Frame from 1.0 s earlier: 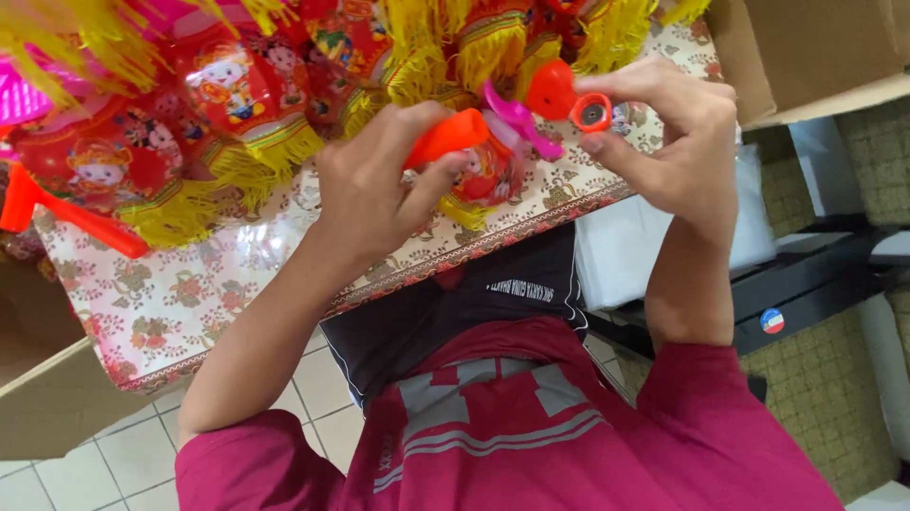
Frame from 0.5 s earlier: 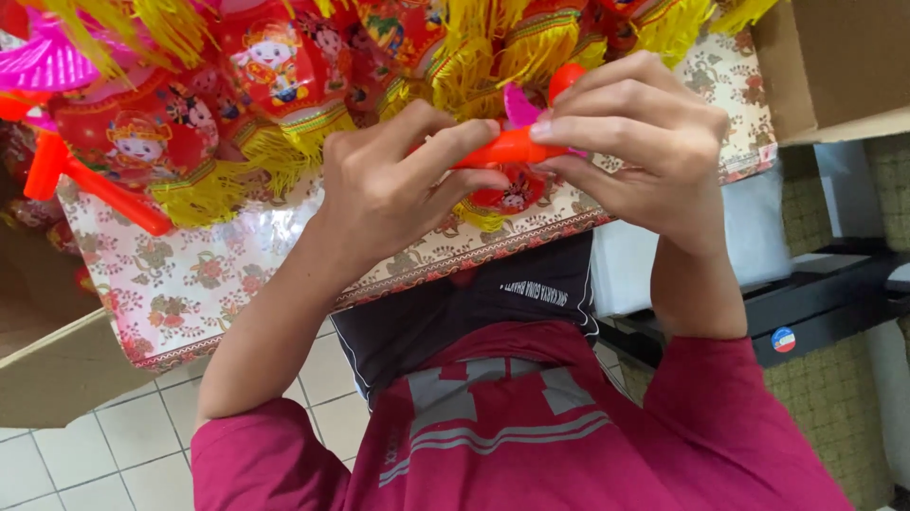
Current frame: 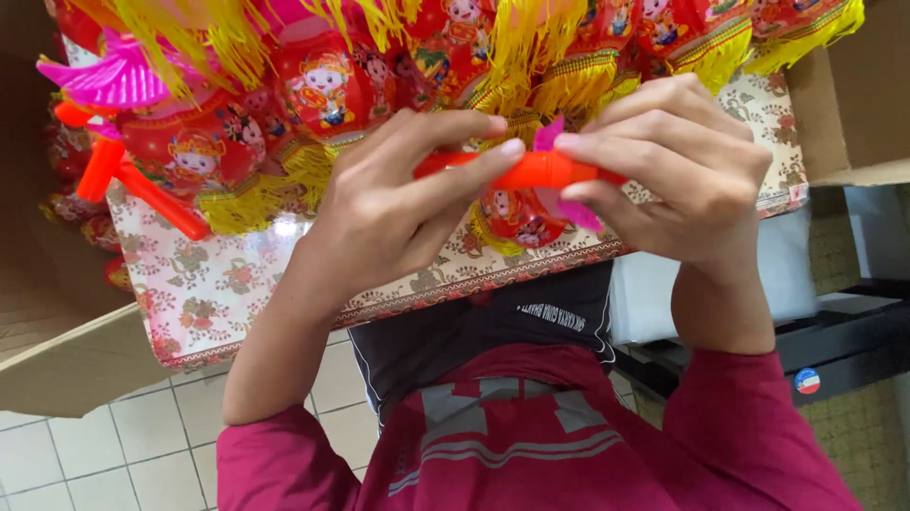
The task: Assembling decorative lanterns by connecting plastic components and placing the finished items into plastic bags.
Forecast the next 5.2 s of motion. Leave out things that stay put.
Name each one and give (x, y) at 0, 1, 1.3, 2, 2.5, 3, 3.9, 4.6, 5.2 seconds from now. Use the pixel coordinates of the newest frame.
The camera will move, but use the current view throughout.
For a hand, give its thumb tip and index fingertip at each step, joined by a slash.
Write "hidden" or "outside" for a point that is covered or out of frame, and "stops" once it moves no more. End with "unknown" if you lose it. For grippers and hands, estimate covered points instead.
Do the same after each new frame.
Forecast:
orange plastic handle tube: (483, 169) (466, 171) (474, 163) (473, 158) (482, 157) (471, 157) (444, 146) (392, 124) (207, 25)
red lantern with pink roof: (529, 210) (525, 213) (525, 213) (532, 212) (538, 206) (540, 215) (511, 211) (502, 195) (373, 122)
left hand: (481, 172)/(517, 150) (398, 162)/(415, 86) (436, 182)/(434, 82) (453, 196)/(443, 93) (461, 176)/(454, 137) (475, 172)/(466, 129) (437, 176)/(484, 150) (453, 218)/(439, 115) (274, 174)/(333, 65)
right hand: (554, 187)/(561, 142) (567, 200)/(570, 141) (569, 194)/(576, 141) (569, 178)/(571, 128) (560, 168)/(566, 124) (557, 237)/(582, 97) (521, 227)/(550, 174) (648, 228)/(645, 151) (454, 258)/(434, 252)

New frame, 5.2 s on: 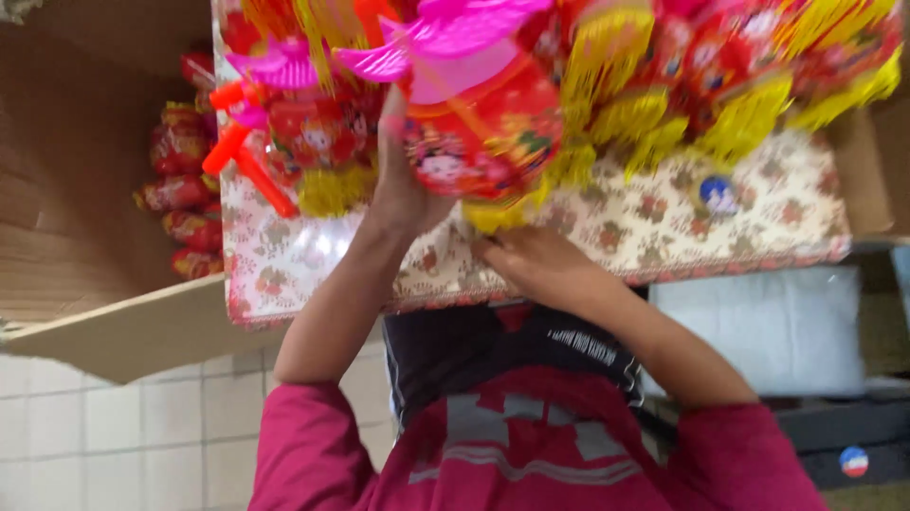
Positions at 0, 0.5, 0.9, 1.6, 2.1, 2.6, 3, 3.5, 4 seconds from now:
orange plastic handle tube: (375, 21) (369, 34) (347, 34) (409, 85) (380, 57) (378, 52) (440, 98) (425, 99) (433, 96)
red lantern with pink roof: (472, 106) (483, 95) (467, 81) (522, 103) (487, 91) (487, 92) (569, 124) (547, 118) (528, 99)
white wiping tissue: hidden (596, 95) (543, 82) (595, 138) (546, 104) (570, 129) (645, 143) (619, 82) (599, 125)
left hand: (394, 134)/(449, 62) (409, 146)/(460, 60) (407, 134)/(450, 77) (481, 163)/(465, 80) (441, 131)/(461, 81) (435, 130)/(455, 57) (498, 151)/(489, 92) (507, 191)/(475, 98) (496, 169)/(509, 103)
right hand: (502, 259)/(485, 251) (587, 125)/(611, 93) (577, 91)/(570, 91) (572, 154)/(579, 69) (547, 181)/(564, 101) (552, 228)/(569, 133) (548, 203)/(668, 105) (577, 219)/(666, 60) (551, 277)/(603, 131)

